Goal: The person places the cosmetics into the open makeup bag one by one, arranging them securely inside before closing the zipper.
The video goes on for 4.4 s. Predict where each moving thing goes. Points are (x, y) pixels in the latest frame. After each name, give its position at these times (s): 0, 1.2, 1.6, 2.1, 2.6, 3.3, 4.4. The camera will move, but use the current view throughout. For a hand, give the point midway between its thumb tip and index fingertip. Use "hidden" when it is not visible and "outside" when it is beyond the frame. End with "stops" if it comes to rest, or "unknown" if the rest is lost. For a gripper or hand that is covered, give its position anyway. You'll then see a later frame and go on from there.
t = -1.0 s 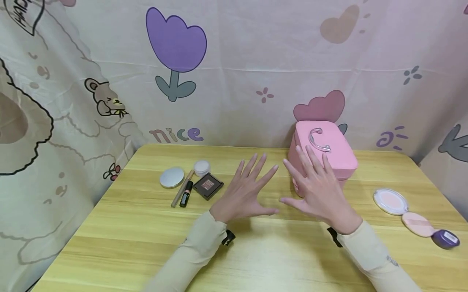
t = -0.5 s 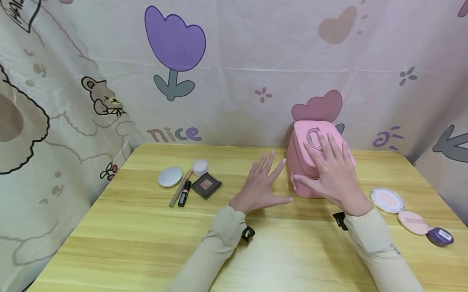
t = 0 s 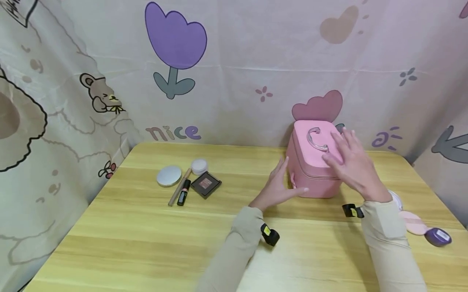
pink makeup case with silver handle: (319, 159) (320, 159) (320, 160) (315, 161) (309, 161) (297, 163) (277, 173)
left hand: (295, 173) (300, 168) (300, 168) (293, 168) (285, 168) (272, 171) (251, 184)
right hand: (327, 142) (337, 142) (337, 143) (331, 145) (325, 147) (312, 147) (294, 159)

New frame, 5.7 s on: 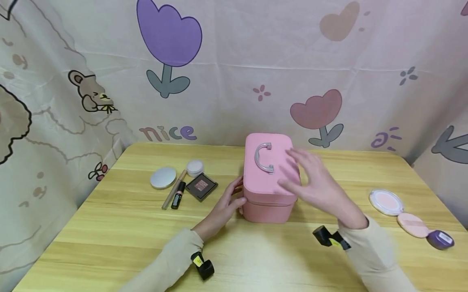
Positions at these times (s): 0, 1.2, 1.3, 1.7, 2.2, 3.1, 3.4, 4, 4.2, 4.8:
left hand: (239, 188) (238, 183) (240, 185) (241, 185) (241, 185) (240, 186) (241, 187) (241, 186) (240, 187) (231, 177)
right hand: (278, 167) (247, 181) (248, 177) (265, 163) (298, 152) (343, 157) (350, 167) (352, 173) stops

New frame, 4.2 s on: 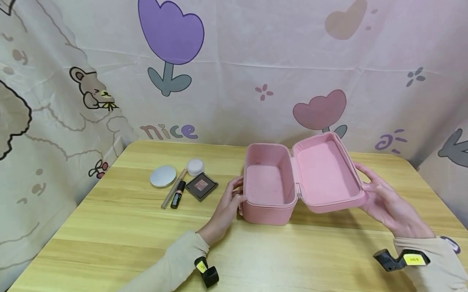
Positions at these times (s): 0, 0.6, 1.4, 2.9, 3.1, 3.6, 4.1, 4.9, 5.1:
round silver compact: (163, 176) (163, 176) (163, 176) (163, 176) (163, 176) (163, 176) (163, 174) (172, 171) (181, 170)
left hand: (241, 187) (232, 177) (158, 149) (156, 172) (158, 173) (158, 175) (158, 173) (167, 171) (177, 171)

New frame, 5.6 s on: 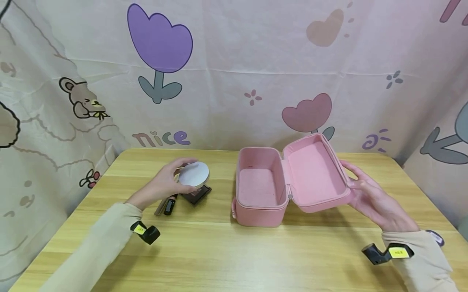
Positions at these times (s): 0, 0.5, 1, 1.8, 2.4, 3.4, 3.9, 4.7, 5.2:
round silver compact: (194, 174) (212, 176) (228, 176) (260, 184) (270, 188) (265, 199) stops
left hand: (191, 175) (209, 177) (226, 178) (259, 187) (270, 192) (271, 184) (274, 183) (270, 181) (232, 157)

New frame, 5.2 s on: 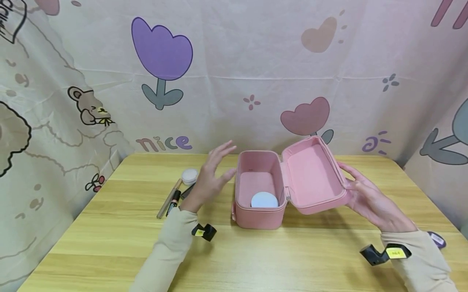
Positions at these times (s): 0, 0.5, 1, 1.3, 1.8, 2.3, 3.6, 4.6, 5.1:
left hand: (230, 159) (209, 159) (203, 167) (200, 181) (194, 187) (197, 189) (193, 194) (197, 194) (197, 189)

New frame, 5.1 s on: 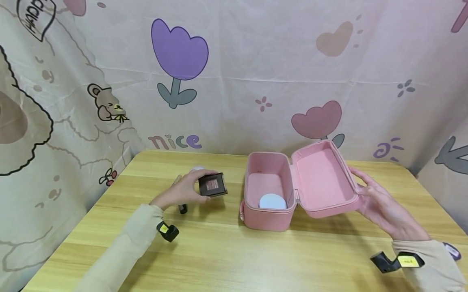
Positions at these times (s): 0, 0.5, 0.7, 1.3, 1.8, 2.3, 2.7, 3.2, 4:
dark square eyeshadow palette: (213, 185) (217, 180) (222, 181) (231, 180) (242, 184) (256, 186) (267, 185) (273, 189) (275, 195)
left hand: (207, 187) (213, 183) (217, 183) (228, 184) (239, 187) (254, 189) (263, 189) (270, 193) (275, 196)

